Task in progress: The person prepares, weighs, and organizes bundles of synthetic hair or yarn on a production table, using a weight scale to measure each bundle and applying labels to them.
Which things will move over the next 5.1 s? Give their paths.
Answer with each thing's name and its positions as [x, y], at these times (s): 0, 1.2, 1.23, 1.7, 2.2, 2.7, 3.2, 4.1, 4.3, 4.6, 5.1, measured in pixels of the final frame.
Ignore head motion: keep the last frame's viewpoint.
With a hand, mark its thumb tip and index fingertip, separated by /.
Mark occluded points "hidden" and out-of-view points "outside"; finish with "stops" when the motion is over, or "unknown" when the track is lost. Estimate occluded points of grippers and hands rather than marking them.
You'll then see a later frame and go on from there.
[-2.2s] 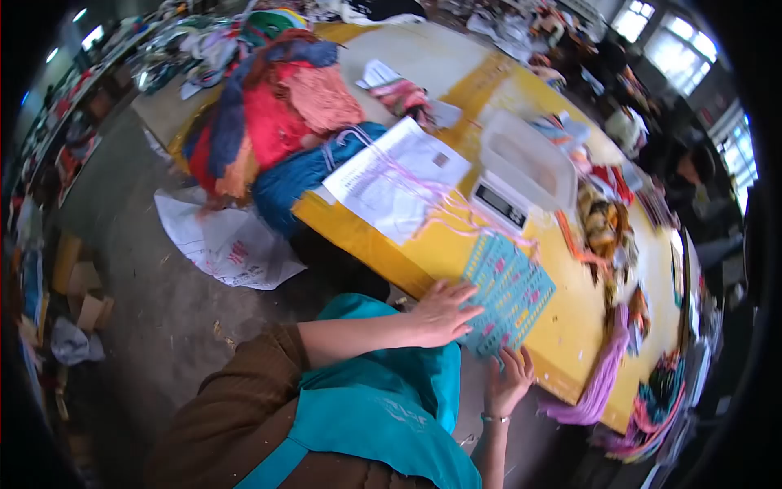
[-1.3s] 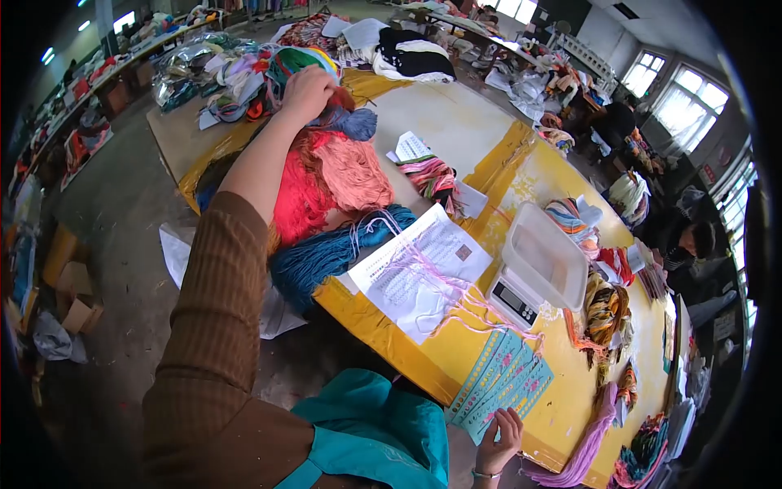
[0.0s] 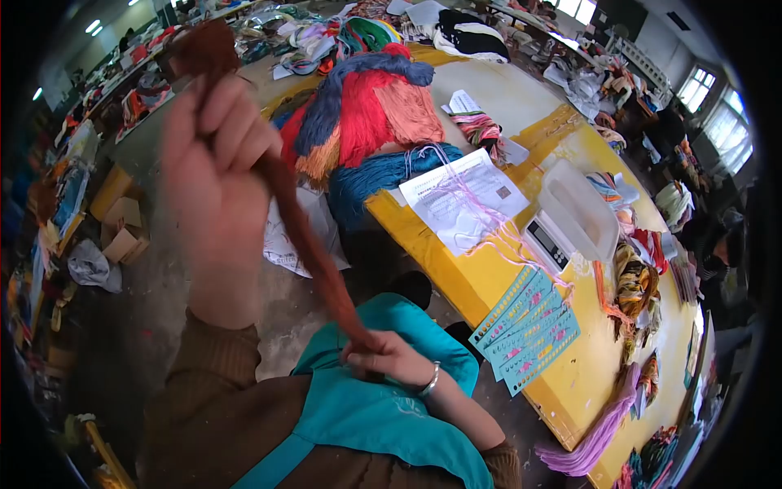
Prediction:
thin reddish-brown yarn skein: [283, 196] [459, 180] [461, 178] [477, 180] [439, 102] [218, 70] [147, 140] [52, 201] [50, 187] [33, 191] [18, 257]
left hand: [196, 80]/[198, 103] [450, 175]/[454, 168] [455, 173]/[458, 166] [476, 178]/[473, 175] [431, 97]/[430, 98] [212, 76]/[211, 79] [143, 155]/[146, 157] [53, 201]/[52, 201] [49, 196]/[50, 194] [29, 201]/[30, 201] [19, 267]/[18, 265]
right hand: [353, 360]/[343, 357] [460, 189]/[456, 188] [461, 188]/[460, 186] [472, 186]/[476, 184] [432, 118]/[439, 120] [222, 90]/[229, 82] [152, 138]/[155, 136] [63, 196]/[64, 195] [57, 184]/[57, 186] [39, 182]/[38, 182] [20, 255]/[20, 257]

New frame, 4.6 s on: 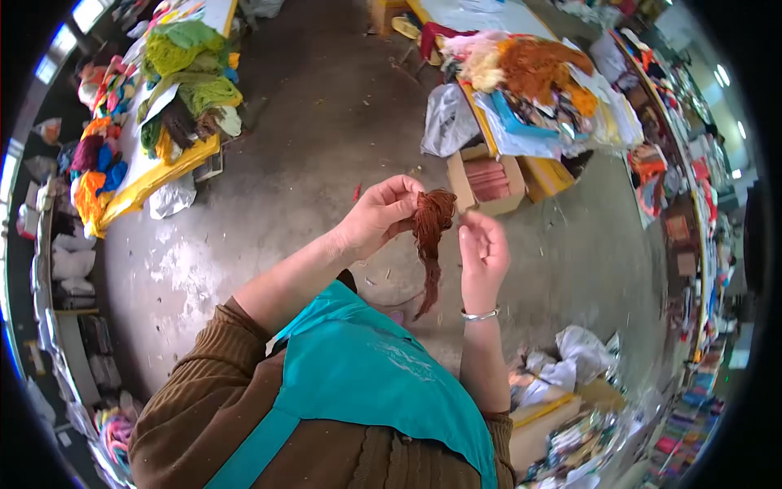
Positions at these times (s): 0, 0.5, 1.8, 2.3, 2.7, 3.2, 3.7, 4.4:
thin reddish-brown yarn skein: [431, 226] [380, 55] outside outside outside outside outside outside
left hand: [413, 201]/[417, 197] [364, 56]/[368, 51] outside outside outside outside outside outside
right hand: [462, 232]/[470, 215] [389, 54]/[387, 50] outside outside outside outside outside outside

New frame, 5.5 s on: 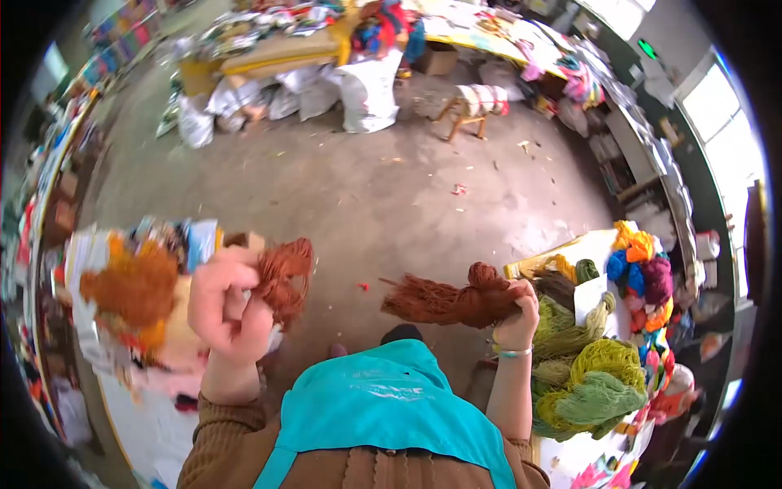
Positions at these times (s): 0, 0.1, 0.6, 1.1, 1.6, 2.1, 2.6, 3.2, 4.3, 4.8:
thin reddish-brown yarn skein: [285, 279] [347, 153] [403, 33] outside outside [438, 7] [448, 21] [455, 28] stops
thick knotted brown yarn bundle: [458, 301] [479, 264] [490, 100] [447, 24] [415, 20] [405, 31] stops
left hand: [252, 295]/[245, 279] [319, 159]/[322, 138] [386, 27]/[387, 21] outside outside [438, 9]/[436, 8] [446, 18]/[445, 18] [456, 29]/[456, 27] stops
right hand: [519, 299]/[511, 293] [532, 259]/[525, 252] [516, 72]/[510, 70] outside outside [441, 8]/[440, 6] [446, 20]/[445, 19] [457, 32]/[452, 24] [461, 28]/[460, 25] [453, 29]/[451, 29]

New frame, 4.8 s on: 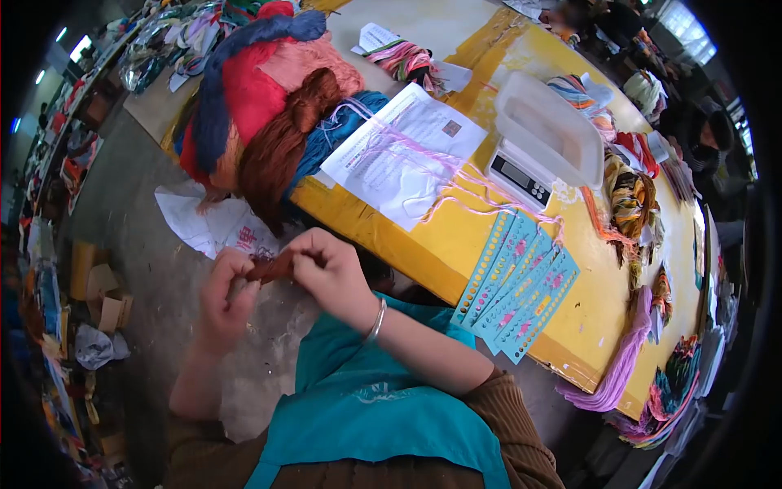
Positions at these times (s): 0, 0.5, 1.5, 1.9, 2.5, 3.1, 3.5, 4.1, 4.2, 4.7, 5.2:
thin reddish-brown yarn skein: [274, 268] [272, 228] [238, 257] [242, 238] [267, 238] [289, 227] [287, 227] [305, 187] [299, 195] [152, 219] [152, 218]
left hand: [253, 278]/[255, 277] [225, 229]/[225, 222] [198, 239]/[195, 234] [214, 223]/[214, 219] [244, 245]/[242, 239] [260, 244]/[267, 238] [261, 227]/[265, 226] [253, 240]/[261, 247] [231, 217]/[240, 228] unknown
right hand: [296, 259]/[289, 256] [316, 238]/[308, 233] [533, 205]/[534, 196] [527, 203]/[533, 193] [266, 237]/[268, 234] [289, 216]/[288, 215] [285, 240]/[298, 232] [345, 185]/[336, 179] [321, 217]/[323, 202] [355, 288]/[344, 234] [169, 236]/[149, 150]

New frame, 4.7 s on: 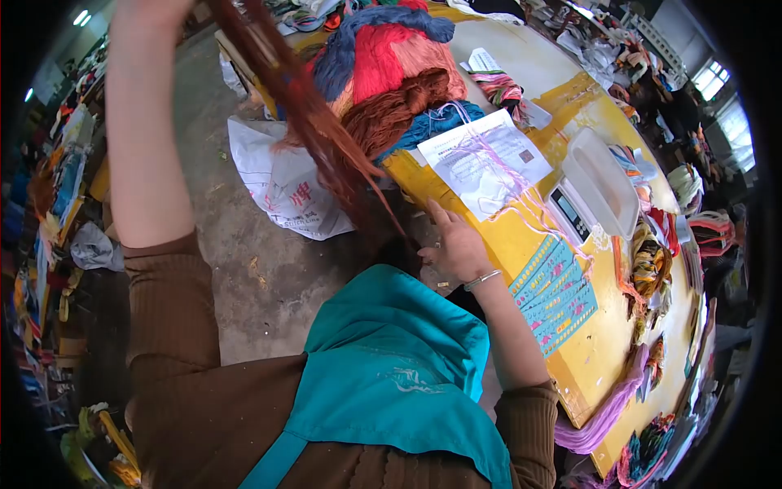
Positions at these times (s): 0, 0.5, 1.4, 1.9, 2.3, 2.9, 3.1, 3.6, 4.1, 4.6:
thin reddish-brown yarn skein: [299, 104] [310, 99] [502, 179] [551, 173] [577, 170] [596, 168] [601, 175] [602, 183] [602, 183] [602, 173]
left hand: outside outside [473, 257]/[476, 245] unknown
right hand: [425, 252]/[434, 202] [398, 98]/[404, 38] [509, 64]/[493, 69] unknown

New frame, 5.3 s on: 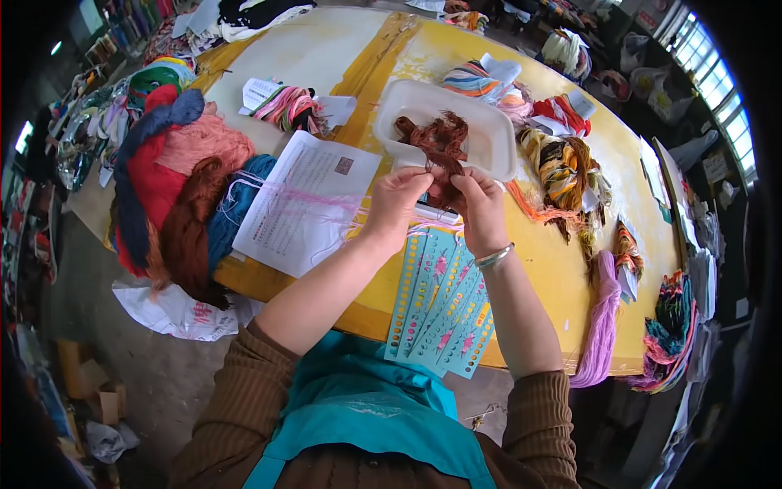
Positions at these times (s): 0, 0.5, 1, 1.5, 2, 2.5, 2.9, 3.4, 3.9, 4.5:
thin reddish-brown yarn skein: [440, 149] [458, 126] [503, 37] [511, 18] [435, 136] [440, 145] [440, 145] [437, 143] [444, 148] [443, 147]
few loose brown yarn strands: hidden [314, 202] [252, 312] [230, 362] [219, 388] [237, 364] [253, 365] hidden hidden hidden
left hand: [430, 176]/[438, 176] [225, 182]/[228, 188] [141, 414]/[143, 408] [177, 427]/[183, 425] [192, 380]/[194, 382] [210, 351]/[215, 354] [229, 337]/[236, 339] [292, 294]/[315, 289] [436, 167]/[439, 172] [434, 169]/[436, 170]
right hand: [455, 177]/[444, 178] [558, 47]/[549, 50] unknown

